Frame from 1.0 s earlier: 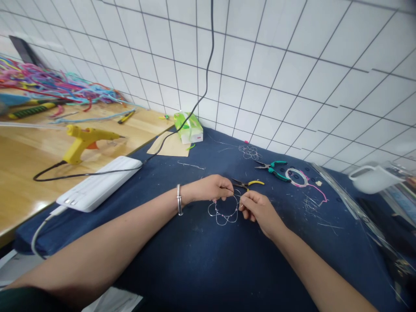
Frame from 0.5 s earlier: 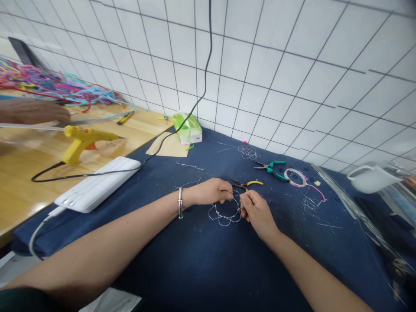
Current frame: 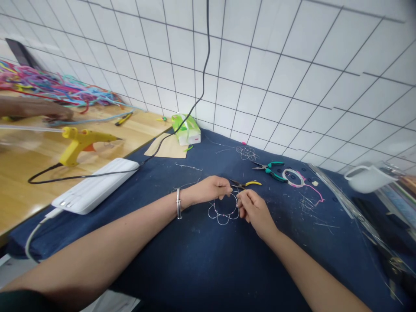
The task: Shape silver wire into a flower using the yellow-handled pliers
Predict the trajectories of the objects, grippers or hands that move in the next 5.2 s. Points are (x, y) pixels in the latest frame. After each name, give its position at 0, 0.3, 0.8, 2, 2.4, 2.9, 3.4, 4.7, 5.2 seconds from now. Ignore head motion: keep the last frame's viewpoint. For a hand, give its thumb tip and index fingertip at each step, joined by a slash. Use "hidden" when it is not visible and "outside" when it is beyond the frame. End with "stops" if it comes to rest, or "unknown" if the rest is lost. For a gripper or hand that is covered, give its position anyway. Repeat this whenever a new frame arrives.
silver wire flower: (226, 206) (224, 204) (227, 205) (227, 206) (229, 206) (229, 206) (230, 200) (242, 190) (242, 191)
left hand: (234, 190)/(228, 197) (235, 187)/(230, 196) (237, 189)/(233, 199) (235, 187)/(231, 195) (236, 189)/(233, 194) (236, 190)/(235, 194) (234, 183)/(230, 191) (229, 197)/(232, 187) (233, 195)/(228, 193)
right hand: (243, 194)/(239, 200) (239, 199)/(234, 190) (243, 196)/(239, 193) (246, 192)/(242, 199) (247, 193)/(243, 201) (247, 192)/(243, 200) (243, 195)/(240, 200) (254, 189)/(251, 194) (253, 190)/(250, 194)

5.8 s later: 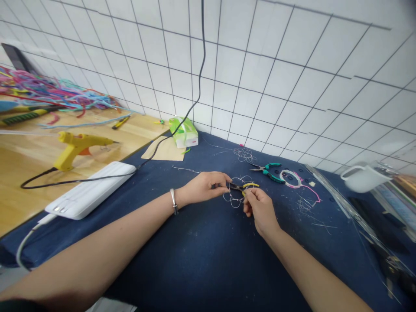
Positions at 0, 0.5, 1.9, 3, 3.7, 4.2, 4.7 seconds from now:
silver wire flower: (237, 191) (235, 194) (232, 203) (229, 195) (228, 200) (234, 198) (231, 200)
left hand: (229, 191)/(226, 192) (228, 188)/(231, 180) (228, 191)/(228, 193) (225, 184)/(225, 185) (230, 187)/(231, 188) (228, 188)/(229, 185) (231, 188)/(231, 188)

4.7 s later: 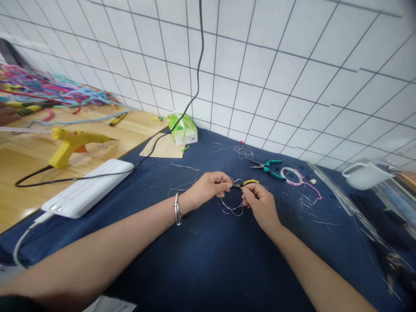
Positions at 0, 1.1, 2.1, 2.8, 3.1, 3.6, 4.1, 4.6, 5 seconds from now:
silver wire flower: (232, 198) (227, 203) (231, 203) (232, 201) (228, 189) (229, 194) (225, 194) stops
left hand: (232, 186)/(232, 186) (230, 191)/(233, 194) (234, 192)/(235, 195) (232, 189)/(232, 191) (226, 177)/(225, 179) (232, 181)/(231, 184) (231, 181)/(229, 187) (233, 184)/(231, 191) (233, 185)/(232, 191)
right hand: (246, 190)/(244, 192) (241, 193)/(235, 188) (246, 188)/(239, 189) (247, 188)/(243, 192) (245, 191)/(240, 196) stops

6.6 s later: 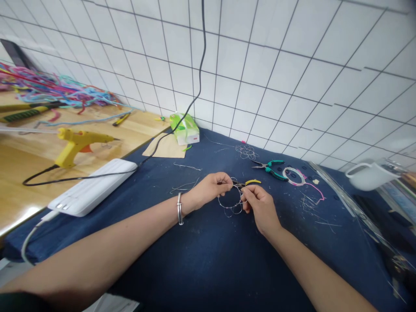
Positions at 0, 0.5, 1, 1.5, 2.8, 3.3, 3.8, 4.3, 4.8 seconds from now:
silver wire flower: (230, 197) (228, 197) (228, 197) (227, 190) (227, 191) (227, 191) (226, 183) (230, 189) (230, 189)
left hand: (231, 187)/(233, 187) (234, 186)/(235, 190) (234, 189)/(234, 192) (231, 179)/(230, 185) (230, 181)/(230, 187) (231, 181)/(230, 187) (224, 173)/(226, 180) (229, 180)/(228, 187) (229, 181)/(228, 187)
right hand: (247, 190)/(243, 194) (246, 191)/(244, 194) (245, 191)/(243, 195) (243, 192)/(240, 192) (236, 201)/(235, 188) (239, 199)/(238, 191) (235, 201)/(239, 193) (234, 201)/(236, 187) (236, 201)/(235, 191)

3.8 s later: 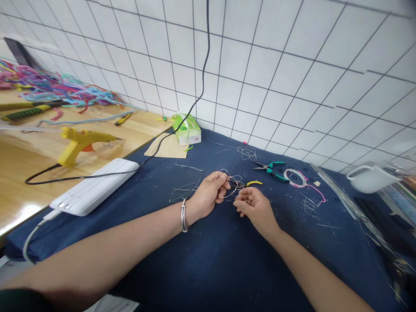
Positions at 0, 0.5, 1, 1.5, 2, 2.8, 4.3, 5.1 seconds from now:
silver wire flower: (228, 185) (232, 190) (232, 191) (232, 189) (231, 184) (239, 189) (233, 185) (240, 197)
left hand: (226, 175)/(228, 181) (231, 181)/(230, 188) (231, 182)/(230, 189) (230, 179)/(231, 182) (228, 177)/(228, 183) (235, 186)/(234, 188) (229, 180)/(229, 179) (234, 187)/(234, 186)
right hand: (237, 202)/(241, 194) (237, 202)/(238, 189) (238, 202)/(237, 192) (239, 202)/(239, 194) (233, 205)/(235, 192) (249, 192)/(245, 191) (248, 193)/(245, 195) (253, 189)/(245, 194)

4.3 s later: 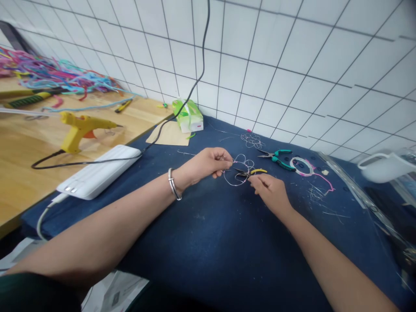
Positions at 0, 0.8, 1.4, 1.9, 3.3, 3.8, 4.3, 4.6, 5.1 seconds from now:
silver wire flower: (237, 171) (244, 184) (243, 188) (242, 192) (243, 168) (246, 172) (253, 175) (249, 174) (244, 180)
left hand: (233, 165)/(233, 164) (238, 173)/(238, 172) (240, 174)/(238, 178) (241, 178)/(237, 181) (234, 161)/(232, 161) (234, 161)/(230, 164) (237, 171)/(237, 178) (237, 173)/(237, 178) (240, 172)/(236, 172)
right hand: (253, 179)/(249, 182) (259, 175)/(250, 180) (260, 176)/(250, 182) (259, 177)/(250, 181) (253, 182)/(248, 176) (245, 188)/(245, 184) (256, 188)/(253, 189) (254, 186)/(250, 187) (254, 190)/(254, 178)

